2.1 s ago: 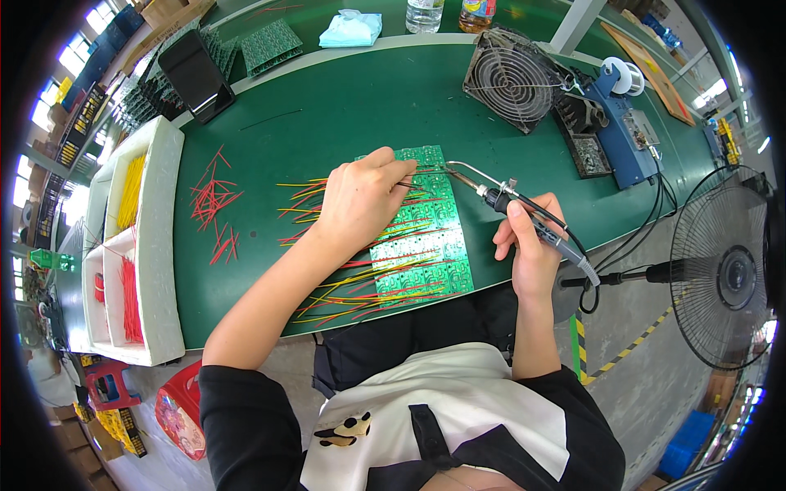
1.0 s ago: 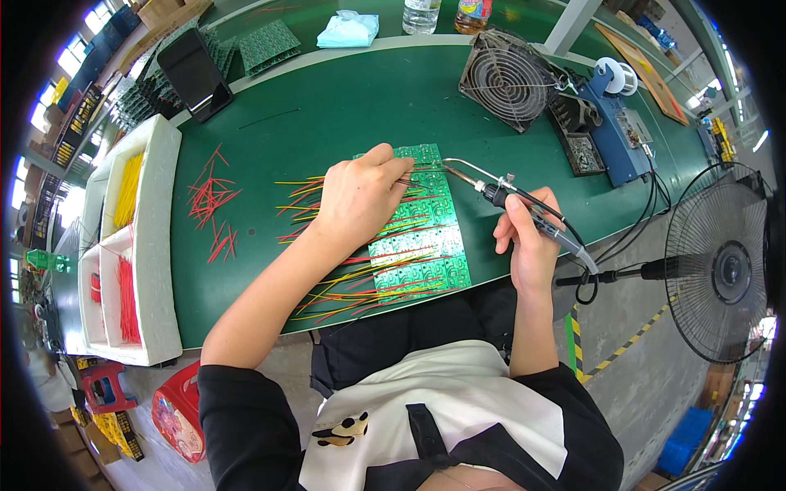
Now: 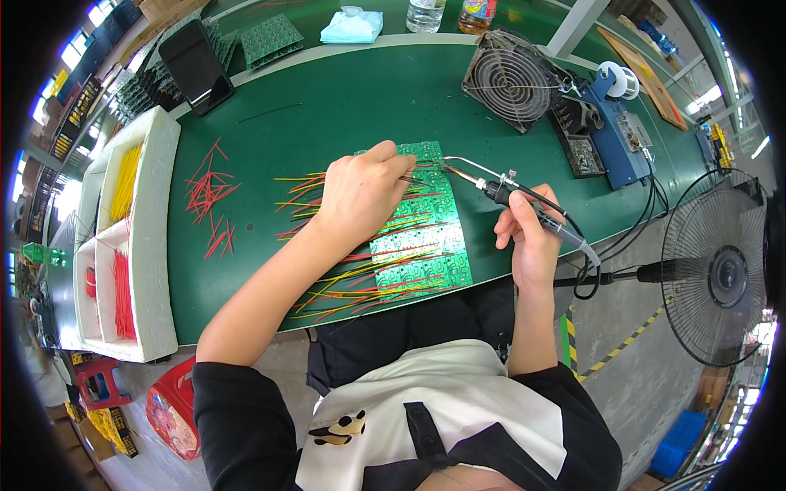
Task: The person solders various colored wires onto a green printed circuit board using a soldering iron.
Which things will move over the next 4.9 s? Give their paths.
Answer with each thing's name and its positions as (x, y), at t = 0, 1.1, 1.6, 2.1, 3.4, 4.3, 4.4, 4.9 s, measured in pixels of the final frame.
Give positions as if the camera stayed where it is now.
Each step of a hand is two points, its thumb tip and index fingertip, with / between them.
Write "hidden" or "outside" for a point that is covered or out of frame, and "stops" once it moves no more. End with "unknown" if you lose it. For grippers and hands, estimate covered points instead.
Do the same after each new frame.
soldering iron with solder feed tube: (522, 203) (569, 207) (564, 202) (559, 199) (520, 228) (547, 220) (565, 210) (573, 208)
bunch of thin black wires: (409, 176) (378, 166) (403, 197) (398, 185) stops
left hand: (409, 172)/(411, 163) (377, 172)/(373, 169) (394, 209)/(393, 206) (390, 188)/(388, 187) (383, 193)/(388, 190) (388, 195)/(390, 191) (390, 196)/(386, 188) (436, 283)/(418, 254)
right hand: (517, 193)/(520, 204) (559, 190)/(563, 198) (553, 189)/(560, 193) (551, 190)/(557, 194) (511, 223)/(523, 228) (547, 214)/(551, 219) (561, 204)/(564, 210) (568, 199)/(573, 207)

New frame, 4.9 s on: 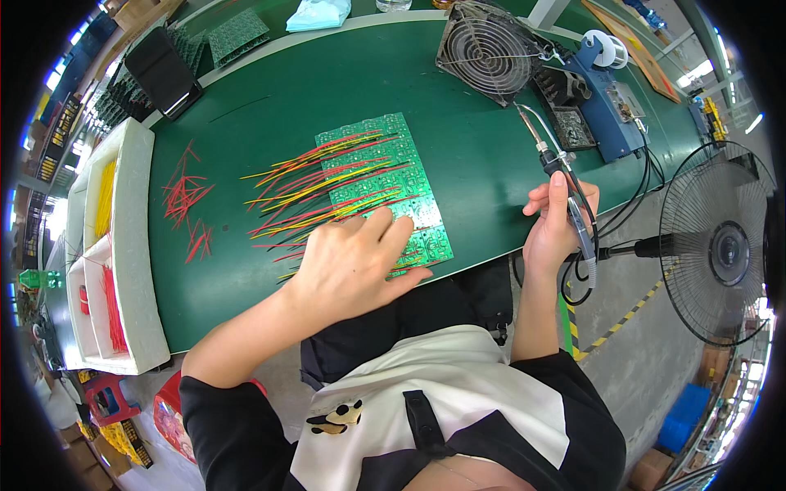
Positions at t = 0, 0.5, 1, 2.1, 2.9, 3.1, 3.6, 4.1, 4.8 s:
soldering iron with solder feed tube: (564, 184) (561, 180) (556, 181) (494, 205) (552, 188) (551, 184) (550, 182) (551, 183) (507, 239)
green circuit board panel with wires: (382, 195) (367, 167) stops
bunch of thin black wires: (371, 171) (369, 166) (367, 163) (378, 167) (380, 171) (380, 166) (386, 179) (392, 192) (394, 197)
left hand: (419, 271)/(396, 241) (369, 188)/(359, 183) (364, 167)/(360, 160) (367, 177)/(370, 168) (367, 180)/(370, 173) (368, 170)/(371, 165) (354, 181)/(358, 175) (373, 202)/(378, 197) (375, 209)/(380, 202)
right hand: (557, 175)/(564, 183) (553, 173)/(564, 178) (546, 175)/(556, 178) (483, 202)/(498, 201) (547, 182)/(549, 189) (549, 176)/(552, 183) (546, 177)/(555, 183) (544, 179)/(553, 182) (500, 237)/(514, 237)

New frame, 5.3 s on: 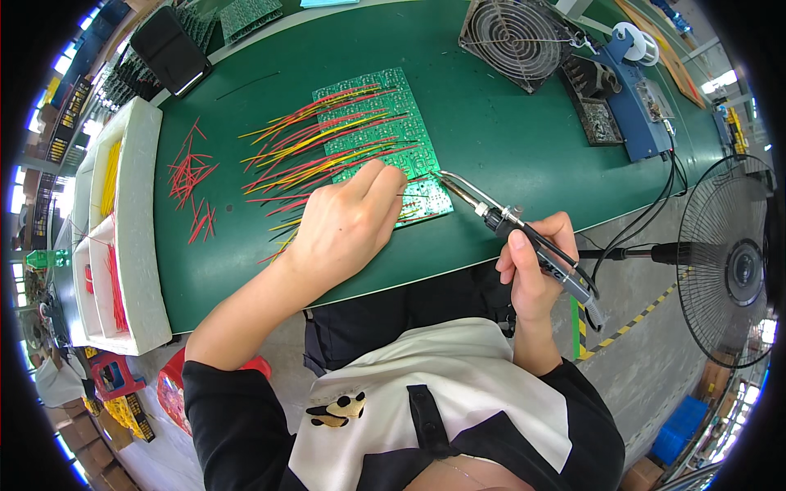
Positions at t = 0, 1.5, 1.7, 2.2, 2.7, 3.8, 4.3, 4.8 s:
soldering iron with solder feed tube: (521, 237) (579, 185) (567, 199) (529, 242) hidden (591, 178) (581, 177) (579, 170)
left hand: (387, 193)/(392, 189) (396, 193)/(396, 188) (395, 198)/(397, 190) (396, 199)/(400, 191) (394, 206)/(401, 192) (95, 188)/(96, 182) (131, 156)/(127, 157) (110, 153)/(113, 153)
right hand: (513, 232)/(529, 235) (571, 177)/(580, 183) (564, 195)/(571, 198) (523, 236)/(534, 239) unknown

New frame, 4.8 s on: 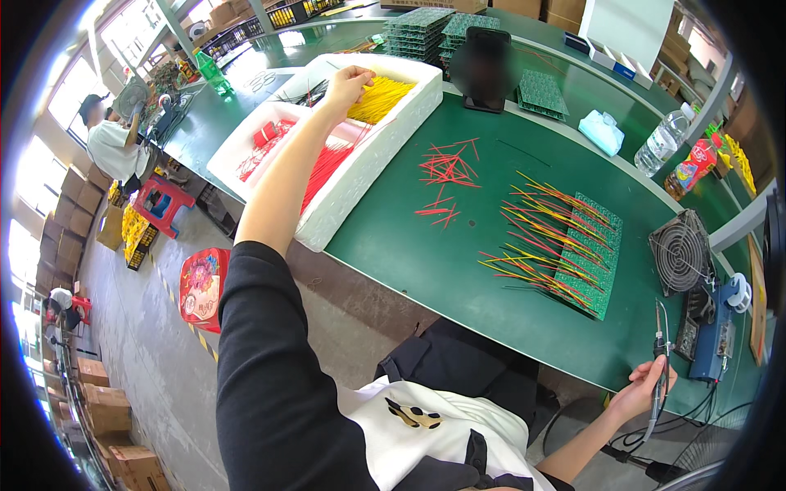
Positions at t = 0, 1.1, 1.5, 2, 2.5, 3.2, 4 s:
soldering iron with solder feed tube: (661, 360) (660, 361) (659, 361) (660, 359) (658, 369) (663, 360) (630, 350)
green circuit board panel with wires: (588, 254) (588, 254) (588, 254) (588, 254) (581, 280) (596, 314) (596, 314)
bunch of yellow wires: (372, 85) (371, 78) (371, 76) (572, 133) (591, 226) (579, 242) (575, 270)
left hand: (372, 77)/(372, 79) (372, 80)/(369, 81) (371, 75)/(370, 78) (562, 130)/(552, 122) (587, 226)/(581, 218) (580, 260)/(572, 255) (571, 269)/(575, 264)

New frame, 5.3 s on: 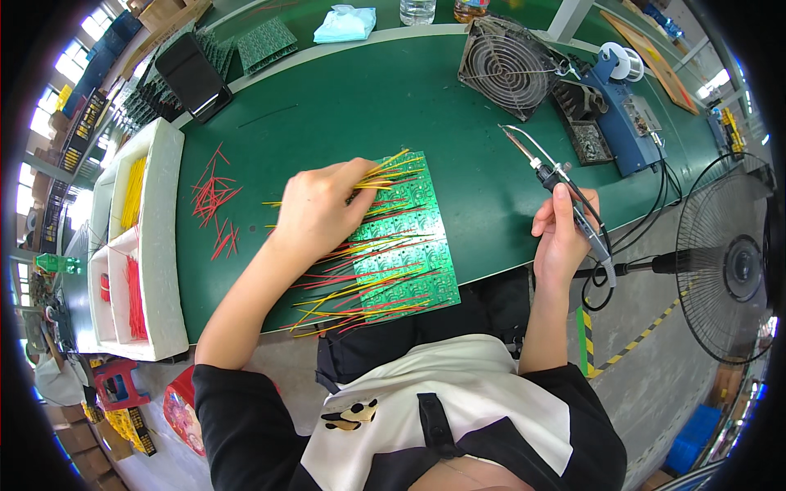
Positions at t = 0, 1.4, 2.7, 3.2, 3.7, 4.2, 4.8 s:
soldering iron with solder feed tube: (564, 194) (523, 219) (519, 222) (562, 199) (567, 198) (567, 201) (501, 215)
green circuit board panel with wires: (399, 237) (399, 237) (399, 237) (399, 237) (399, 237) (379, 190) (377, 188)
bunch of yellow wires: (376, 177) (385, 188) (386, 188) (389, 188) (388, 196) (407, 208) (382, 187)
left hand: (371, 183)/(369, 172) (380, 190)/(384, 181) (385, 190)/(385, 182) (382, 194)/(383, 181) (369, 195)/(365, 199) (386, 217)/(391, 212) (368, 191)/(372, 184)
right hand: (561, 186)/(564, 194) (513, 214)/(523, 215) (510, 218)/(519, 223) (559, 191)/(563, 200) (565, 189)/(568, 197) (562, 194)/(566, 199) (489, 211)/(501, 210)

